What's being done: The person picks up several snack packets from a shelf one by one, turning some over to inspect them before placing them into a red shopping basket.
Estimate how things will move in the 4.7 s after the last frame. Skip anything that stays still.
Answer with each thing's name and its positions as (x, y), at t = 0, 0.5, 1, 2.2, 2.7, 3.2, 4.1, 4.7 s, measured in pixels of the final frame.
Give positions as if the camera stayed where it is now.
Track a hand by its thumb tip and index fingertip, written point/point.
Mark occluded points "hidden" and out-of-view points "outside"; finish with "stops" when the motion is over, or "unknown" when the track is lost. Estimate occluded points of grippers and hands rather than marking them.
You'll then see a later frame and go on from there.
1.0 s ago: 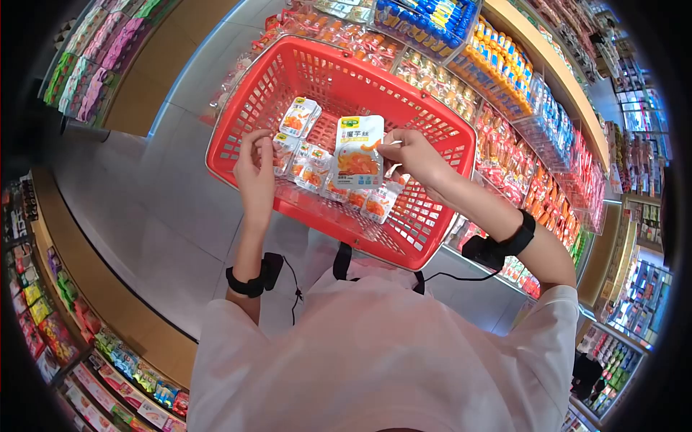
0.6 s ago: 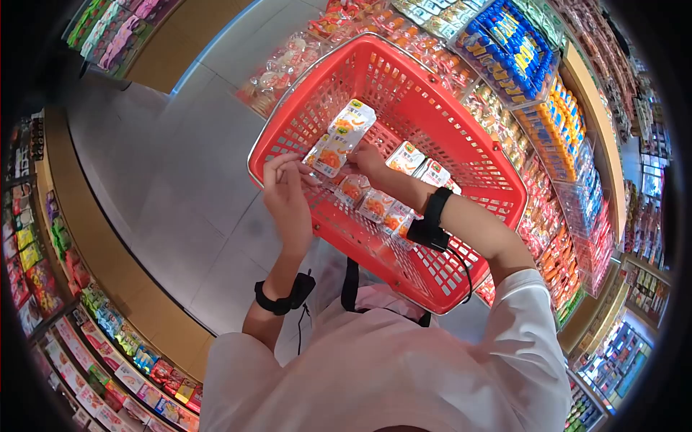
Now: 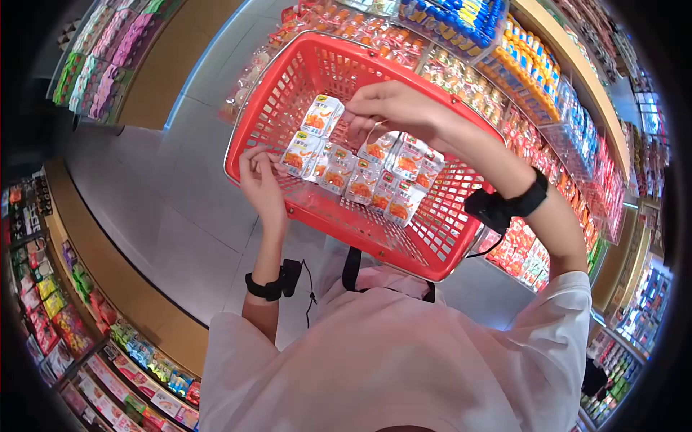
white and orange snack packet: hidden hidden hidden hidden (468, 222) (528, 258) (509, 252) (497, 237)
left hand: (263, 154)/(266, 148) (328, 177)/(331, 172) (363, 196)/(359, 192) (360, 197)/(358, 193) (366, 199)/(363, 194) (498, 258)/(500, 250) (473, 276)/(477, 252) (481, 253)/(484, 239)
right hand: (351, 103)/(350, 120) (519, 213)/(512, 217) (457, 217)/(464, 214) (449, 219)/(450, 215) (479, 221)/(479, 214) (532, 288)/(536, 290) (533, 243)/(528, 233) (517, 246)/(509, 241)

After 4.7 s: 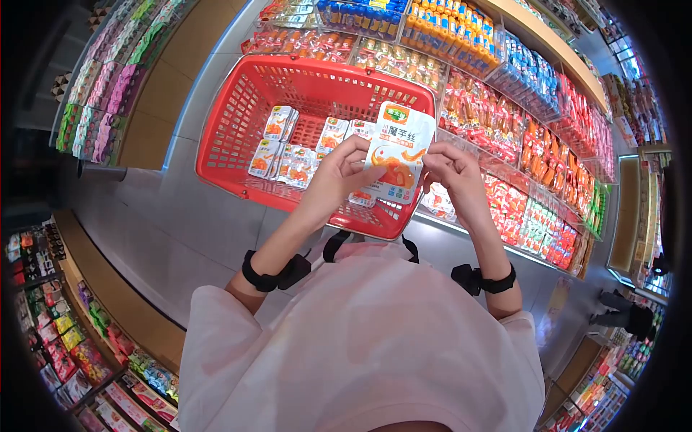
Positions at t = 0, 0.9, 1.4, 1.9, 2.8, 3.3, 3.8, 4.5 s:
white and orange snack packet: (398, 152) (464, 215) (488, 280) (509, 310) (325, 165) (267, 152) (252, 145) (253, 140)
left hand: (382, 170)/(381, 156) (372, 172)/(380, 155) (375, 172)/(383, 159) (388, 176)/(395, 163) (257, 138)/(262, 130) (226, 150)/(229, 147) (232, 150)/(235, 147) (235, 148)/(237, 146)
right hand: (428, 157)/(421, 158) (426, 141)/(407, 156) (426, 144)/(409, 165) (432, 150)/(414, 174) (400, 118)/(385, 117) (316, 161)/(321, 161) (303, 166)/(308, 167) (311, 149)/(311, 148)

